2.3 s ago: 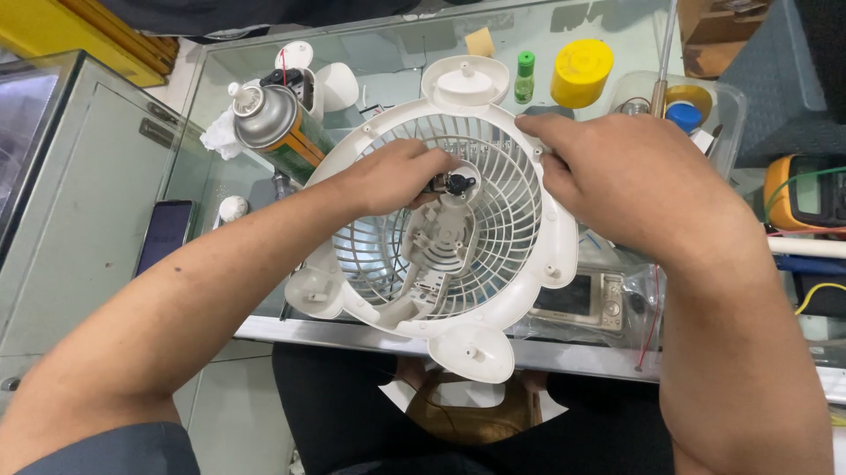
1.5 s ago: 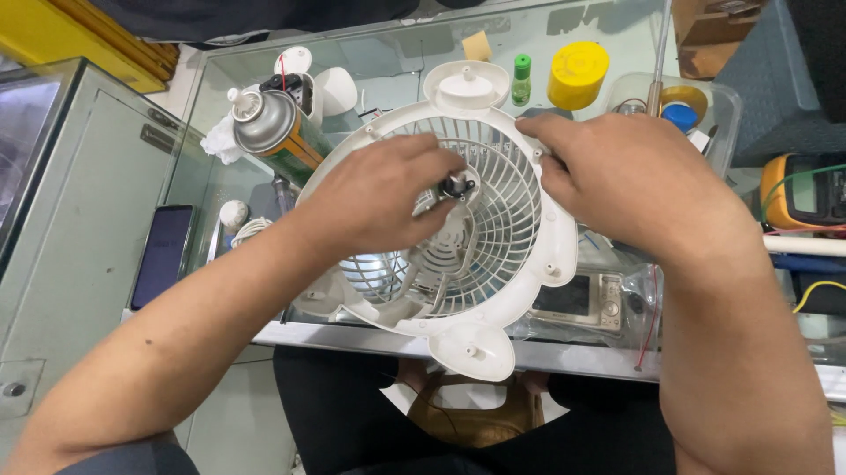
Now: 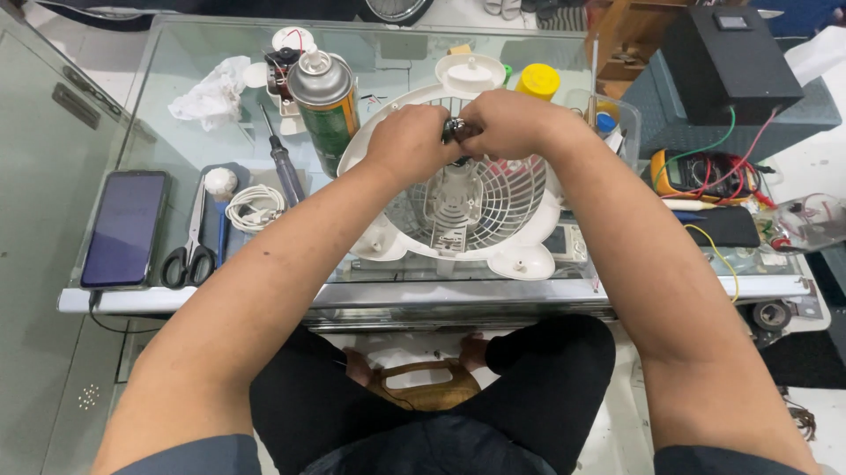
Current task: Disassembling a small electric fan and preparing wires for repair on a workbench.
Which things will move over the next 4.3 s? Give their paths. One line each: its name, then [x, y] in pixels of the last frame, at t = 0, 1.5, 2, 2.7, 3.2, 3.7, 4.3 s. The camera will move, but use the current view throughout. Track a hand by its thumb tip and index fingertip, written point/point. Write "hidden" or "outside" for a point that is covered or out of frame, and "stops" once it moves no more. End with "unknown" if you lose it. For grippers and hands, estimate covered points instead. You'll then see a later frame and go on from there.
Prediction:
green lighter: [452, 129] [438, 286] [448, 294] [375, 366] [358, 298] [428, 156] [432, 175]
left hand: [451, 144]/[442, 143] [426, 270]/[459, 269] [443, 284]/[455, 272] [383, 374]/[403, 347] [353, 304]/[354, 269] [437, 161]/[416, 170] [447, 175]/[413, 162]
right hand: [471, 147]/[465, 143] [471, 275]/[459, 237] [474, 269]/[452, 246] [507, 391]/[488, 362] [561, 312]/[539, 293] [529, 98]/[530, 87] [534, 128]/[522, 107]

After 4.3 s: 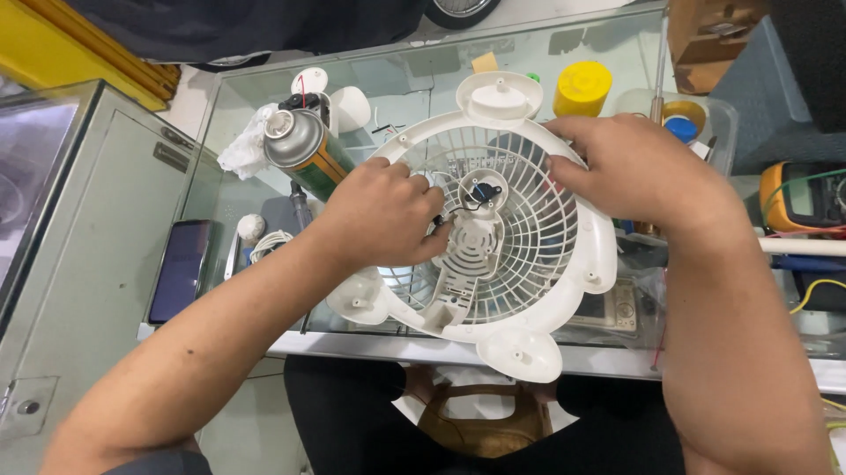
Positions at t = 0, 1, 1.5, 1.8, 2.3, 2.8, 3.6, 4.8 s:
white plastic fan grille housing: [476, 227] [476, 238] [475, 240] [474, 242] stops
green lighter: [434, 224] [487, 174] [491, 174] [446, 189] [470, 180] [476, 185] [482, 183] [482, 180]
left hand: [449, 224]/[413, 210] [489, 189]/[476, 182] [499, 192]/[484, 181] [437, 202]/[436, 199] [482, 181]/[442, 209] [474, 167]/[468, 203] [482, 161]/[469, 206] [483, 158]/[475, 190]
right hand: [554, 164]/[546, 133] [553, 170]/[535, 145] [552, 173]/[534, 147] stops

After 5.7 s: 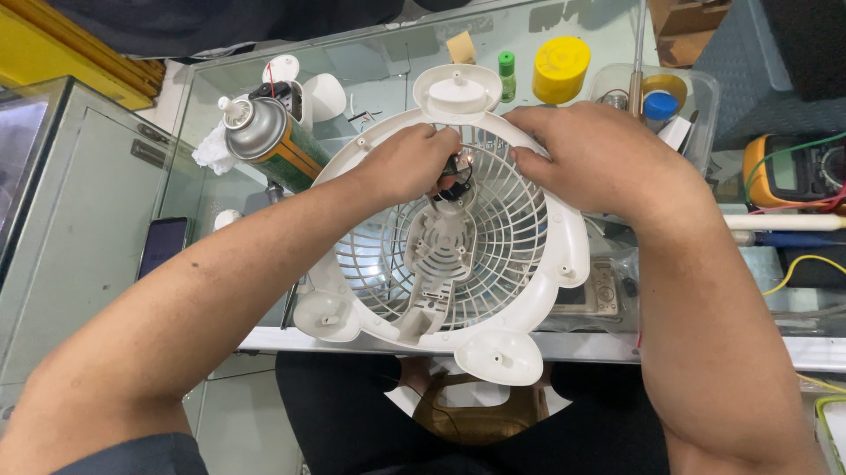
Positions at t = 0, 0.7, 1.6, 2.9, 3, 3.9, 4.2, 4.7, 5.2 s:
green lighter: [452, 165] [452, 168] [287, 227] [321, 209] [347, 208] [465, 189] [456, 178] [462, 193] [461, 186]
left hand: [452, 139]/[446, 173] [448, 145]/[440, 177] [326, 228]/[297, 206] [334, 201]/[348, 183] [342, 208]/[370, 184] [464, 147]/[468, 158] [436, 167]/[518, 112] [462, 150]/[461, 162] [466, 127]/[455, 146]
right hand: [519, 152]/[505, 134] [519, 153]/[501, 134] [518, 155]/[507, 131] [517, 153]/[503, 135] [518, 153]/[504, 135] [518, 152]/[509, 125] [520, 155]/[543, 154] [519, 152]/[508, 132] [523, 155]/[508, 133]

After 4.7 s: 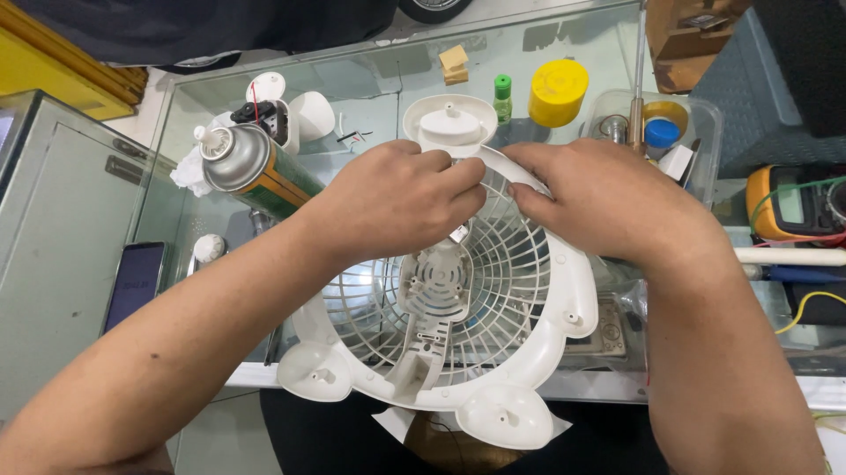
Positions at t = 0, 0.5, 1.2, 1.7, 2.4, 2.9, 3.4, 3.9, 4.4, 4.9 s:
white plastic fan grille housing: [440, 280] [444, 279] [445, 286] [447, 288] [450, 291] [453, 290] [447, 288] [428, 290] [409, 295] [421, 278]
green lighter: [453, 230] [452, 224] [381, 281] [371, 122] [454, 242] [462, 238] [307, 249] [263, 403] [317, 432] [336, 423]
left hand: [453, 184]/[453, 198] [458, 164]/[446, 181] [386, 263]/[410, 255] [322, 132]/[340, 133] [445, 201]/[456, 214] [463, 173]/[452, 198] [348, 203]/[311, 237] [286, 390]/[267, 325] [363, 432]/[346, 392] [373, 421]/[353, 389]
right hand: [513, 189]/[501, 165] [517, 191]/[501, 166] [510, 199]/[496, 160] [523, 202]/[505, 168] [518, 201]/[503, 166] [523, 198]/[507, 153] [522, 199]/[502, 165] [429, 228]/[427, 204] [379, 251]/[381, 248] [449, 257]/[436, 252]

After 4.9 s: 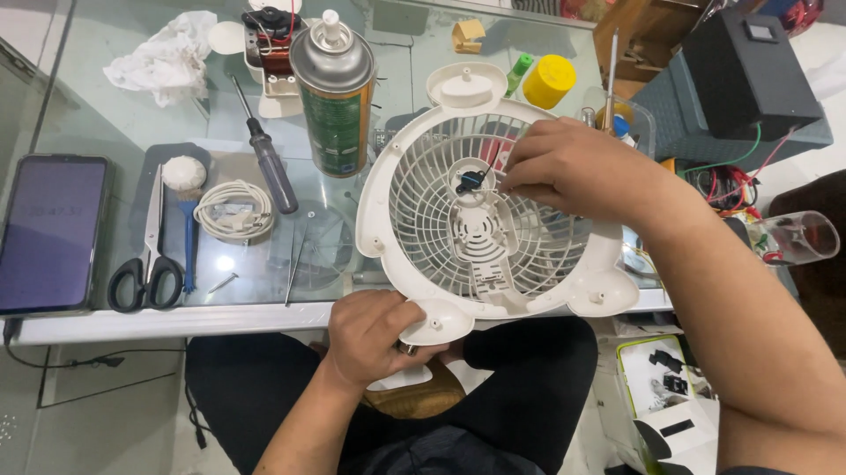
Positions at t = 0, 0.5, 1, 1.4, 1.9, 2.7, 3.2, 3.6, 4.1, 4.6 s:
white plastic fan grille housing: [486, 211] [490, 215] [488, 216] [485, 217] [485, 218] [487, 212] [504, 207] [478, 218] stops
green lighter: [403, 346] [410, 353] [409, 354] [409, 356] [407, 355] [412, 356] [409, 354] [360, 323] [510, 224] [509, 227]
left hand: [443, 338]/[421, 312] [452, 345]/[433, 317] [452, 347]/[424, 317] [448, 346]/[425, 317] [445, 348]/[423, 317] [448, 350]/[420, 324] [444, 352]/[430, 319] [391, 338]/[336, 302] [540, 229]/[501, 240] [522, 243]/[501, 236]
right hand: [514, 193]/[502, 189] [520, 173]/[514, 171] [544, 175]/[525, 171] [523, 167]/[549, 179] [511, 181]/[518, 191] [518, 157]/[501, 154] [576, 111]/[566, 102] [590, 112]/[574, 101] [583, 131]/[575, 104] [578, 159]/[555, 116]

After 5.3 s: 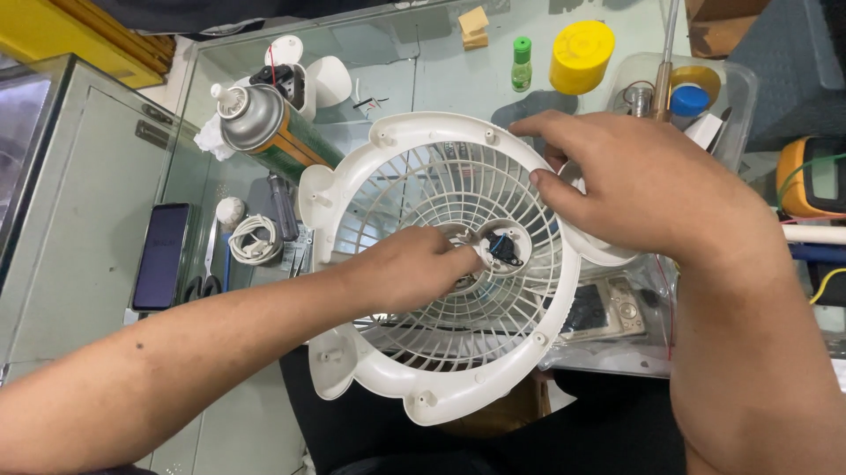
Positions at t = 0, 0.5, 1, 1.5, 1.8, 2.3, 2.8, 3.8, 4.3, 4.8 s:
white plastic fan grille housing: [443, 259] [445, 261] [446, 260] [446, 260] [447, 260] [447, 258] [447, 257] [447, 257] [450, 256] [471, 253]
green lighter: [464, 270] [465, 274] [469, 279] [470, 281] [470, 281] [469, 280] [469, 280] [468, 284] [450, 252] [248, 281]
left hand: [486, 250]/[450, 285] [468, 238]/[459, 278] [478, 252]/[472, 284] [480, 255]/[461, 299] [483, 256]/[467, 293] [480, 251]/[469, 284] [479, 251]/[474, 280] [480, 255]/[466, 288] [466, 191]/[449, 279] [254, 285]/[253, 262]
right hand: [536, 178]/[515, 127] [542, 176]/[516, 128] [538, 179]/[519, 130] [539, 180]/[520, 131] [538, 181]/[519, 130] [540, 182]/[520, 131] [540, 184]/[520, 128] [539, 184]/[522, 131] [539, 186]/[521, 130] [546, 182]/[535, 127]

